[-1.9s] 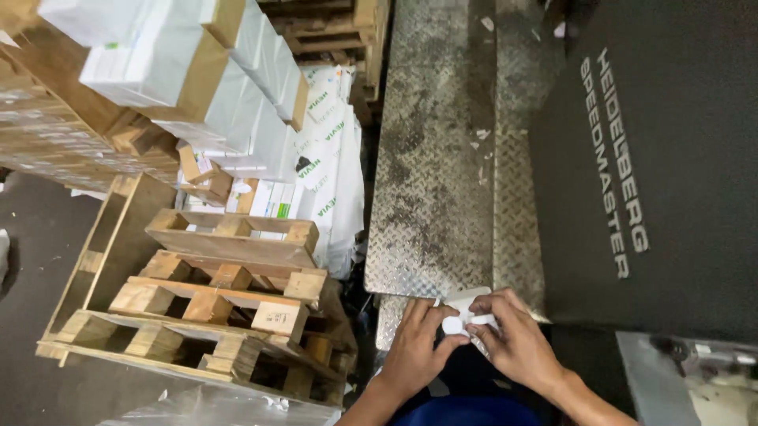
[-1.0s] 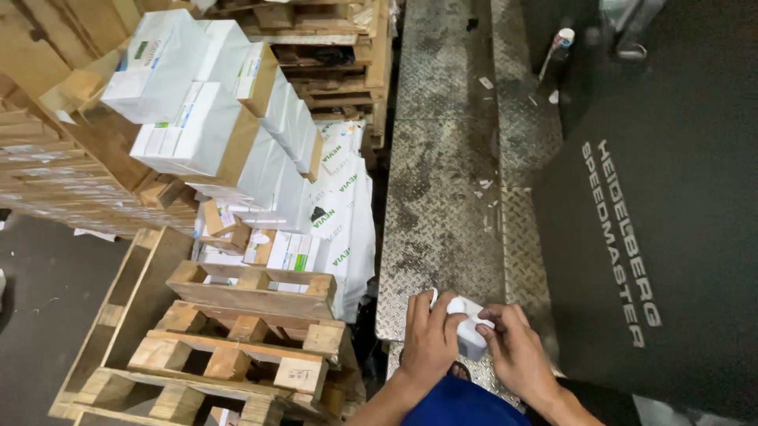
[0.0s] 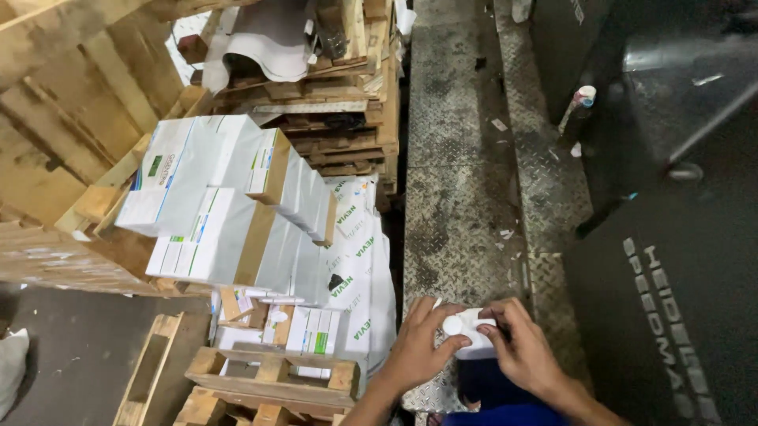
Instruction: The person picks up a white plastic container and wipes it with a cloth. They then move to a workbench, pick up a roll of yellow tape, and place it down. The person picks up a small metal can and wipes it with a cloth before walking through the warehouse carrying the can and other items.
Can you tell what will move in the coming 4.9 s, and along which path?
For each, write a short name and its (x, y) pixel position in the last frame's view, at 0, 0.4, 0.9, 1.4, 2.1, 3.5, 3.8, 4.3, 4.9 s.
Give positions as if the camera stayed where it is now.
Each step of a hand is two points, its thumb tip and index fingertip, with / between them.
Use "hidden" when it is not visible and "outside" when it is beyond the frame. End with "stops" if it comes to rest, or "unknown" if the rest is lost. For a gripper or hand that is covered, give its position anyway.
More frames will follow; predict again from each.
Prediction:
clean white plastic jug: (471, 333) (554, 187) (509, 115) outside outside outside outside outside outside
white screw cap: (452, 324) (520, 225) (498, 139) (439, 13) outside outside outside outside outside
white cigarette: (436, 304) (497, 207) (452, 92) (419, 8) hidden outside outside hidden hidden
left hand: (464, 341)/(453, 312) (526, 233)/(528, 210) (511, 152)/(499, 127) (448, 20)/(445, 5) outside outside outside outside outside
right hand: (487, 332)/(490, 318) (555, 233)/(562, 218) (544, 168)/(554, 155) (467, 26)/(475, 12) outside outside outside outside outside

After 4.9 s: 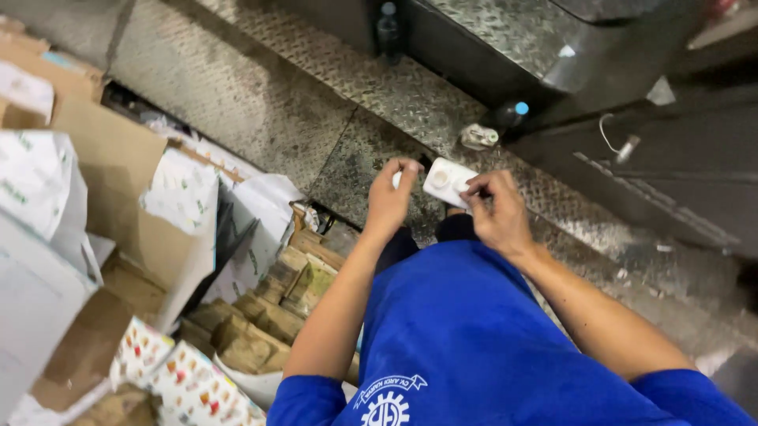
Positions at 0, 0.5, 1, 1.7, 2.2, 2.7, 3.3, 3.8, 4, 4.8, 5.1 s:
clean white plastic jug: (450, 182) (480, 197) (521, 189) (490, 162) (425, 81) (410, 64) stops
stained plastic jug: (478, 137) (478, 137) (478, 137) (408, 121) (379, 125) (359, 120) (326, 80) (347, 149) (351, 182) (216, 77) (138, 47)
white screw cap: (398, 180) hidden hidden hidden hidden hidden hidden hidden hidden hidden (157, 70)
left hand: (410, 166)/(420, 168) (436, 173)/(432, 178) (473, 150)/(466, 137) (415, 128)/(402, 136) (386, 134)/(377, 140) (368, 132)/(360, 138) (341, 105)/(332, 116) (349, 158)/(351, 168) (350, 170)/(352, 183) (205, 67)/(240, 82) (116, 36)/(158, 49)
right hand: (471, 193)/(477, 187) (494, 206)/(508, 201) (523, 205)/(537, 202) (493, 172)/(499, 168) (429, 102)/(435, 86) (419, 88)/(425, 64) (461, 174)/(468, 161) (479, 174)/(477, 162) (480, 171)/(477, 161) (399, 102)/(398, 100) (387, 92)/(387, 91)

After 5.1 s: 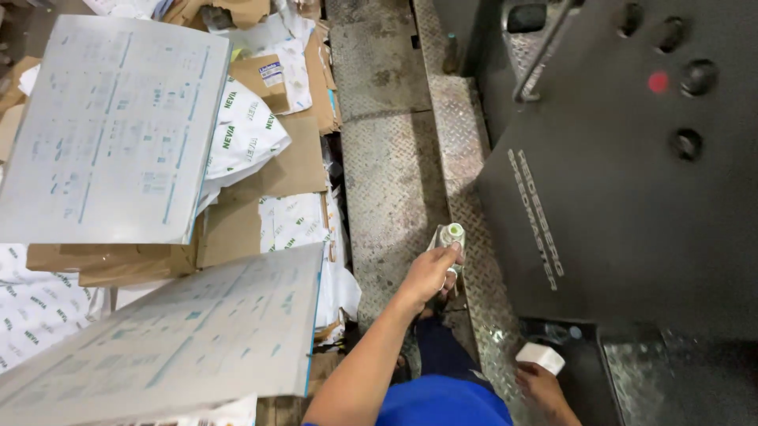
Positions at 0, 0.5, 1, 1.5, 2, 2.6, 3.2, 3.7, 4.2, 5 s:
stained plastic jug: (448, 245) (383, 145) (377, 55) outside outside outside outside outside outside outside
white screw cap: (450, 277) (377, 172) (365, 74) outside outside outside outside outside outside hidden
left hand: (456, 246)/(462, 266) (378, 141)/(389, 160) (372, 55)/(379, 68) outside outside outside outside outside outside outside
right hand: (517, 369)/(515, 364) (486, 229)/(488, 223) (437, 84)/(439, 83) outside outside outside outside outside outside outside

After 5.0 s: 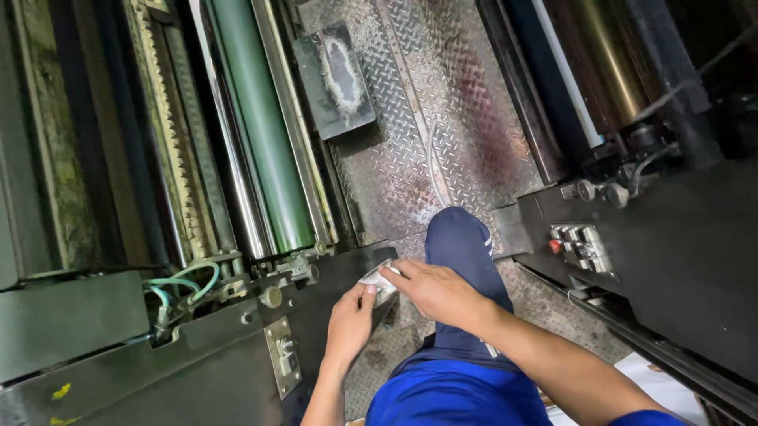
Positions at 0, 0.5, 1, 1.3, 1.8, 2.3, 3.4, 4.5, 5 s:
stained plastic jug: (380, 282) (382, 282) (362, 277) (350, 263) (316, 205) (232, 144) outside hidden outside
left hand: (371, 287)/(370, 298) (377, 288)/(376, 296) (370, 284)/(372, 287) (363, 274)/(367, 283) (315, 223)/(342, 238) (226, 176)/(269, 196) outside unknown
right hand: (408, 293)/(385, 268) (407, 300)/(384, 280) (395, 283)/(371, 268) (366, 267)/(369, 252) (291, 184)/(290, 162) (228, 107)/(227, 85) outside outside outside

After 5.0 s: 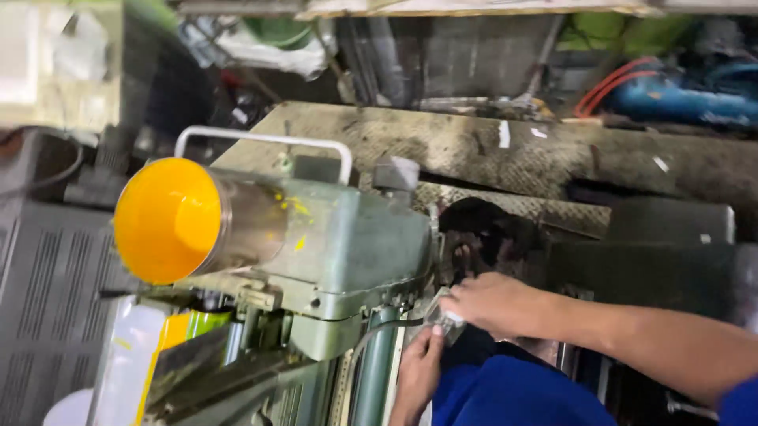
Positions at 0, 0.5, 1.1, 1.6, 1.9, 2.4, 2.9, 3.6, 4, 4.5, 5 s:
stained plastic jug: (441, 317) (452, 212) (464, 141) (490, 89) (483, 105) (469, 116) (517, 77) (463, 97) (439, 135) (456, 157) (449, 150)
white screw cap: (454, 314) (455, 205) (465, 130) (490, 81) (477, 93) (466, 101) (513, 75) (464, 90) (456, 130) (471, 154) (461, 144)
left hand: (436, 329)/(444, 333) (445, 227)/(450, 237) (459, 143)/(455, 156) (489, 94)/(485, 112) (470, 107)/(468, 121) (463, 104)/(458, 116) (512, 87)/(497, 95) (473, 98)/(465, 114) (462, 141)/(455, 152) (454, 166)/(449, 176) (471, 152)/(469, 163)
right hand: (473, 320)/(458, 306) (511, 192)/(501, 161) (565, 136)/(569, 112) (625, 91)/(629, 69) (642, 89)/(655, 67) (653, 77)/(658, 55) (662, 64)/(656, 47) (524, 17)/outside outside outside outside

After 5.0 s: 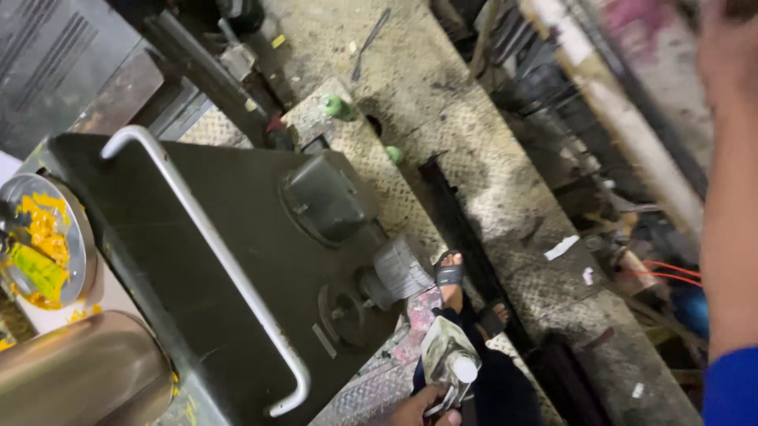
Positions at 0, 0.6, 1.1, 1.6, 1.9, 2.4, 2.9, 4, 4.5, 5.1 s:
stained plastic jug: (449, 357) (422, 386) outside outside outside outside outside outside outside outside
white screw cap: (464, 369) (463, 383) outside outside outside outside outside outside outside outside
gold rectangular metal can: hidden (596, 340) outside outside outside outside outside outside outside outside
left hand: (454, 412)/(449, 393) outside/(449, 399) outside outside outside outside outside outside outside outside
right hand: (692, 35)/(737, 1) (638, 339)/(626, 316) outside outside outside outside outside outside outside outside

